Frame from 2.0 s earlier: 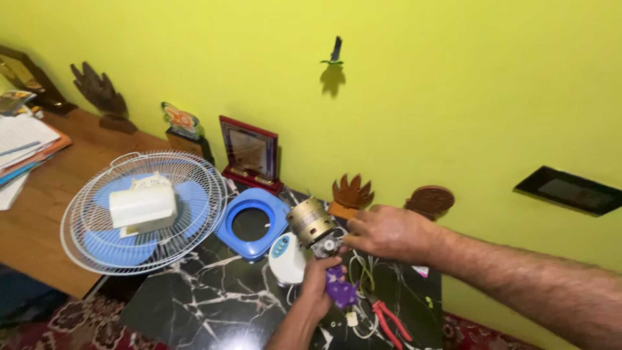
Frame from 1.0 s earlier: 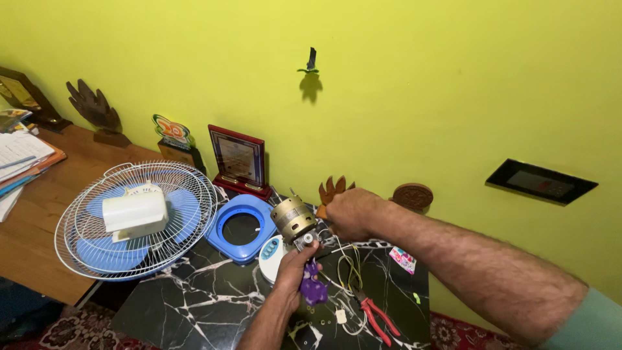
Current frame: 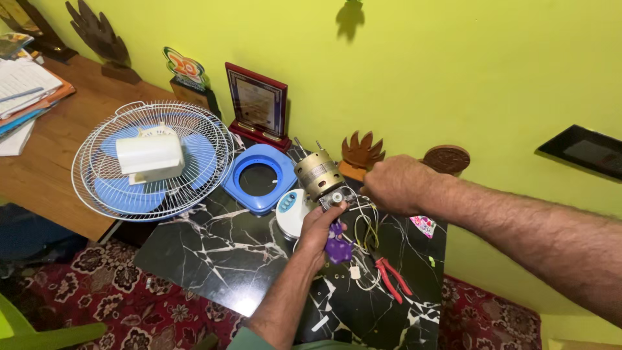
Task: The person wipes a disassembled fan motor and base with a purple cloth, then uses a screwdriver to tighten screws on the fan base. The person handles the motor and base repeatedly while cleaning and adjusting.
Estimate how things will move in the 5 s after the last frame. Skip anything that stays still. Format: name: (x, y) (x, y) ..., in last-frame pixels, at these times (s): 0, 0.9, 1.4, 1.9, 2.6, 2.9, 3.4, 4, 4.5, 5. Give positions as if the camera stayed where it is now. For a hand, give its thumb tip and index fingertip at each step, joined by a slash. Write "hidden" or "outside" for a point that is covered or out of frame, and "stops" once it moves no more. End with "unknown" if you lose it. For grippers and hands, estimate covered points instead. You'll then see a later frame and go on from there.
white fan stand with blue base and motor: (309, 192) (311, 197) (303, 196) (303, 196) (303, 196) (303, 196) (313, 210) (325, 208) stops
purple patterned cloth: (337, 246) (335, 252) (284, 230) (272, 167) (330, 147) (327, 183) (335, 184) (363, 201) (369, 229) (336, 215)
green-handled screwdriver: (363, 191) hidden hidden hidden (327, 275) stops
left hand: (343, 206)/(344, 205) (344, 214)/(344, 210) (271, 199)/(272, 194) (268, 171)/(270, 146) (323, 155)/(324, 137) (320, 216)/(329, 155) (322, 220)/(332, 160) (332, 222)/(345, 161) (327, 224)/(356, 183) (322, 223)/(356, 180)
right hand: (364, 198)/(386, 195) (367, 197)/(381, 190) (378, 223)/(370, 222) (327, 265)/(333, 255) (326, 146)/(331, 141) (334, 160)/(339, 157) (346, 173)/(344, 171) (363, 195)/(365, 193) (376, 216)/(367, 217) (338, 196)/(330, 185)

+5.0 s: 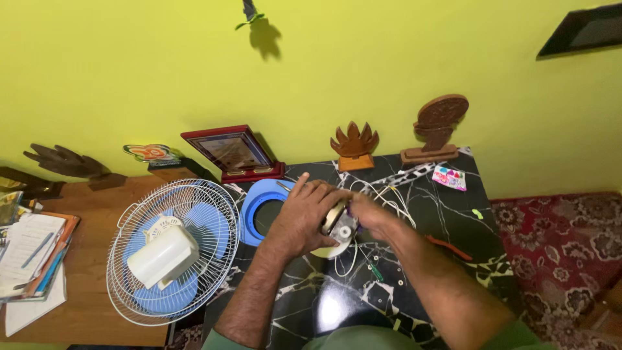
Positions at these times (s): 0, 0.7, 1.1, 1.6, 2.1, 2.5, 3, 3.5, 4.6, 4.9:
white fan stand with blue base and motor: (333, 227) (322, 228) (323, 216) (323, 216) (323, 216) (323, 223) (332, 216) (331, 210) (336, 266) (329, 263)
purple patterned cloth: (350, 224) (345, 250) (326, 264) (312, 262) (335, 265) (341, 252) (348, 238) (353, 226) (353, 241) (348, 241)
left hand: (335, 248)/(345, 192) (321, 253)/(307, 201) (328, 266)/(333, 261) (295, 230)/(308, 243) (323, 254)/(326, 250) (312, 232)/(303, 222) (335, 226)/(332, 215) (336, 227)/(334, 215) (338, 251)/(356, 249) (331, 252)/(350, 252)
right hand: (342, 204)/(330, 197) (343, 224)/(339, 214) (328, 245)/(325, 249) (315, 261)/(313, 266) (361, 259)/(348, 257) (372, 231)/(368, 226) (355, 232)/(354, 226) (351, 215)/(348, 208) (350, 250)/(344, 246) (344, 250)/(339, 248)

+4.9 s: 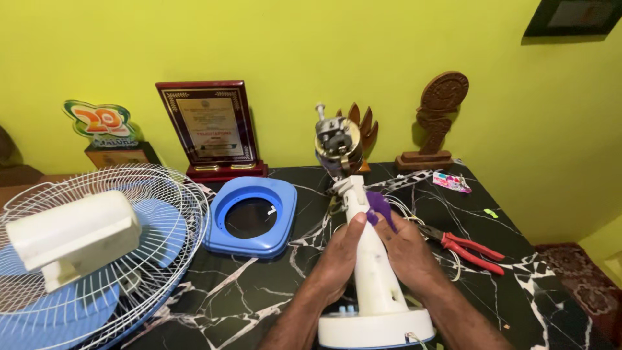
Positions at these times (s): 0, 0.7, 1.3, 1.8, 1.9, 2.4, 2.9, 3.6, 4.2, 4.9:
white fan stand with blue base and motor: (362, 226) (342, 248) (336, 251) (328, 241) (330, 242) (330, 248) (332, 253) (332, 246) (312, 250) (326, 270)
purple patterned cloth: (379, 207) (349, 220) (335, 233) (331, 255) (341, 270) (330, 234) (312, 234) (371, 228) (310, 288) (348, 304)
left hand: (359, 218)/(380, 229) (339, 228)/(359, 239) (332, 228)/(353, 238) (332, 225)/(350, 240) (330, 224)/(350, 238) (325, 224)/(347, 230) (336, 230)/(343, 225) (325, 221)/(342, 229) (299, 237)/(305, 228) (316, 268)/(324, 265)
right hand: (376, 219)/(363, 225) (347, 231)/(345, 225) (327, 232)/(334, 235) (323, 256)/(334, 257) (325, 266)/(336, 268) (320, 233)/(331, 238) (302, 235)/(311, 234) (383, 205)/(371, 205) (329, 274)/(325, 270) (352, 307)/(342, 284)

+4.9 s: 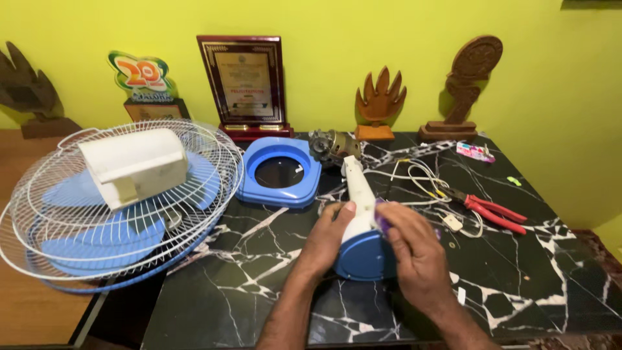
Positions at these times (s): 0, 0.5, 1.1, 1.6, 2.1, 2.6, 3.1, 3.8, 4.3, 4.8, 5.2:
purple patterned cloth: (385, 222) (397, 213) (414, 236) (430, 305) (407, 303) (424, 262) (383, 197) (397, 217) (392, 221) (402, 221) (410, 220)
left hand: (349, 203)/(353, 206) (340, 206)/(345, 207) (336, 215)/(340, 208) (370, 262)/(334, 203) (364, 250)/(336, 211) (365, 258)/(341, 209) (344, 219)/(346, 214) (335, 209)/(343, 218) (350, 206)/(353, 213) (373, 205)/(366, 190) (362, 205)/(344, 191)
right hand: (389, 224)/(379, 205) (408, 208)/(390, 212) (413, 245)/(412, 223) (423, 269)/(422, 271) (403, 272)/(405, 258) (438, 227)/(438, 221) (369, 166)/(364, 163) (395, 243)/(396, 226) (384, 229)/(391, 210) (391, 240)/(393, 231) (391, 236)/(394, 222)

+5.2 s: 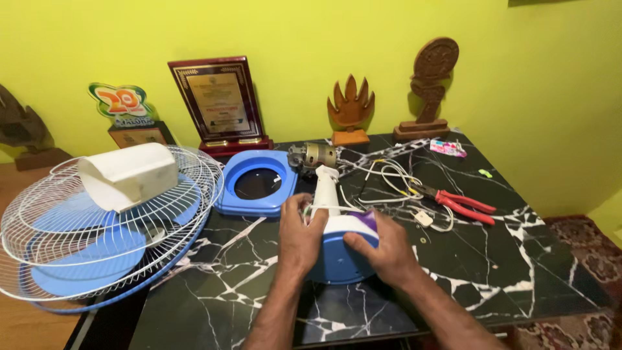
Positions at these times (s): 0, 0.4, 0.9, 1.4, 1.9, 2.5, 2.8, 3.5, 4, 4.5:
purple patterned cloth: (366, 221) (328, 219) (314, 193) (319, 201) (323, 182) (318, 186) (318, 204) (346, 205) (352, 226) (390, 238)
left hand: (321, 209)/(306, 197) (301, 206)/(307, 198) (301, 214)/(309, 205) (302, 216)/(309, 206) (306, 225)/(308, 219) (299, 219)/(308, 204) (298, 218)/(306, 204) (310, 217)/(307, 205) (338, 233)/(333, 204) (356, 248)/(342, 215)
right hand: (347, 237)/(354, 223) (344, 206)/(323, 206) (324, 188)/(313, 184) (324, 199)/(323, 203) (330, 178)/(331, 176) (321, 183)/(321, 181) (330, 212)/(326, 209) (350, 206)/(342, 205) (360, 219)/(356, 215) (391, 243)/(382, 232)

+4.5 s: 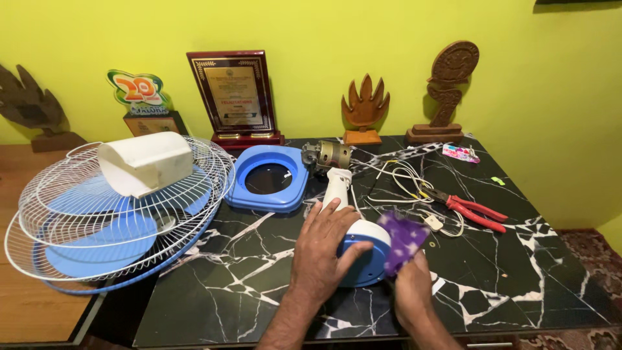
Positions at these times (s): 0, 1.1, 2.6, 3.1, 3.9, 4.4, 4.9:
purple patterned cloth: (401, 240) (368, 228) (304, 291) (332, 268) (351, 269) (343, 263) (339, 270)
left hand: (369, 246)/(355, 213) (377, 262)/(361, 193) (268, 288)/(295, 279) (318, 245)/(318, 228) (329, 247)/(340, 233) (329, 247)/(323, 219) (323, 247)/(327, 232)
right hand: (402, 245)/(393, 234) (369, 206)/(356, 207) (289, 344)/(277, 319) (338, 248)/(347, 218) (373, 239)/(380, 216) (368, 238)/(372, 215) (359, 234)/(367, 205)

